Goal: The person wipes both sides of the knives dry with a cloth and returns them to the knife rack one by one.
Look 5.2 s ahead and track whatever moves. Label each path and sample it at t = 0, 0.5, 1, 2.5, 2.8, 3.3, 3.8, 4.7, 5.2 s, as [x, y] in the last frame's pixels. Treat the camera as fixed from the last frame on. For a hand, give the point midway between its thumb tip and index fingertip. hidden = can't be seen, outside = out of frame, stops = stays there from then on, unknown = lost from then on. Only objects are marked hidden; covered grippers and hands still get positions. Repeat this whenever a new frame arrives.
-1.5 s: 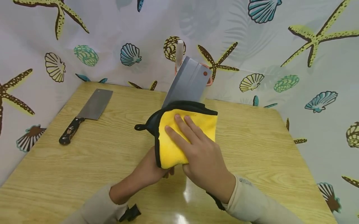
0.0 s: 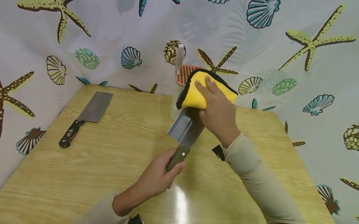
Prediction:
cleaver with olive wooden handle: [188, 124] [191, 119] hidden [190, 108] [189, 105] [190, 104] [183, 100] [177, 90] [188, 65]
yellow cloth with black trim: [205, 91] [233, 85] [177, 135] [228, 115] [228, 131] [228, 134] stops
right hand: [201, 96] [230, 83] [179, 135] [230, 116] [224, 135] [210, 92] [203, 90] [204, 86] [204, 87]

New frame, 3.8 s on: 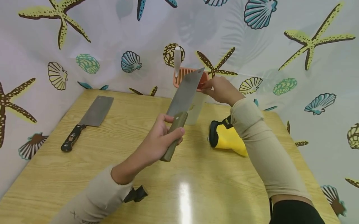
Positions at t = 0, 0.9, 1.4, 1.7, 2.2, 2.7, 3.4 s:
cleaver with olive wooden handle: [182, 103] [176, 92] [186, 67] [186, 54] [182, 54] [182, 58] [183, 64]
left hand: [182, 124] [184, 84] [201, 63] [200, 53] [193, 42] [191, 46] [191, 53]

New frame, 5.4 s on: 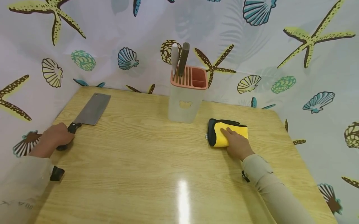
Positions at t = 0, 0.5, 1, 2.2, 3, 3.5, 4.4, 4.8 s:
cleaver with black patterned handle: hidden [90, 115] hidden hidden [177, 142] [175, 116] [176, 145] [173, 136]
yellow cloth with black trim: [226, 133] [232, 130] [233, 129] [161, 144] [216, 95] [165, 149] [199, 105] [209, 104]
right hand: [225, 135] [232, 129] [234, 122] [167, 148] [214, 94] [173, 150] [199, 103] [206, 108]

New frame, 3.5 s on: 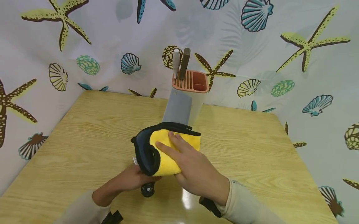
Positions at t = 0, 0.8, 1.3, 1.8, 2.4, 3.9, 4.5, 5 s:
cleaver with black patterned handle: [176, 116] [177, 144] [175, 136] [171, 111] [170, 143] [175, 128] [175, 129] hidden
yellow cloth with black trim: [166, 149] [198, 107] [205, 105] [166, 149] [179, 114] [231, 114] [211, 128] [179, 154]
left hand: [166, 165] [166, 175] [171, 170] [167, 168] [166, 172] [168, 157] [176, 158] unknown
right hand: [173, 151] [200, 105] [205, 110] [172, 154] [185, 117] [239, 107] [210, 131] [176, 160]

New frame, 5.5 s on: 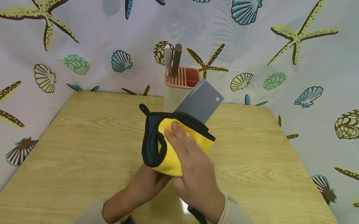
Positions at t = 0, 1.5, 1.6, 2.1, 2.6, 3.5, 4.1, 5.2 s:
cleaver with black patterned handle: hidden [176, 119] [176, 116] [179, 93] [175, 89] [178, 70] [183, 65] hidden
yellow cloth with black trim: [175, 143] [236, 137] [235, 138] [232, 138] stops
right hand: [176, 149] [229, 135] [225, 138] [208, 90] [196, 87] stops

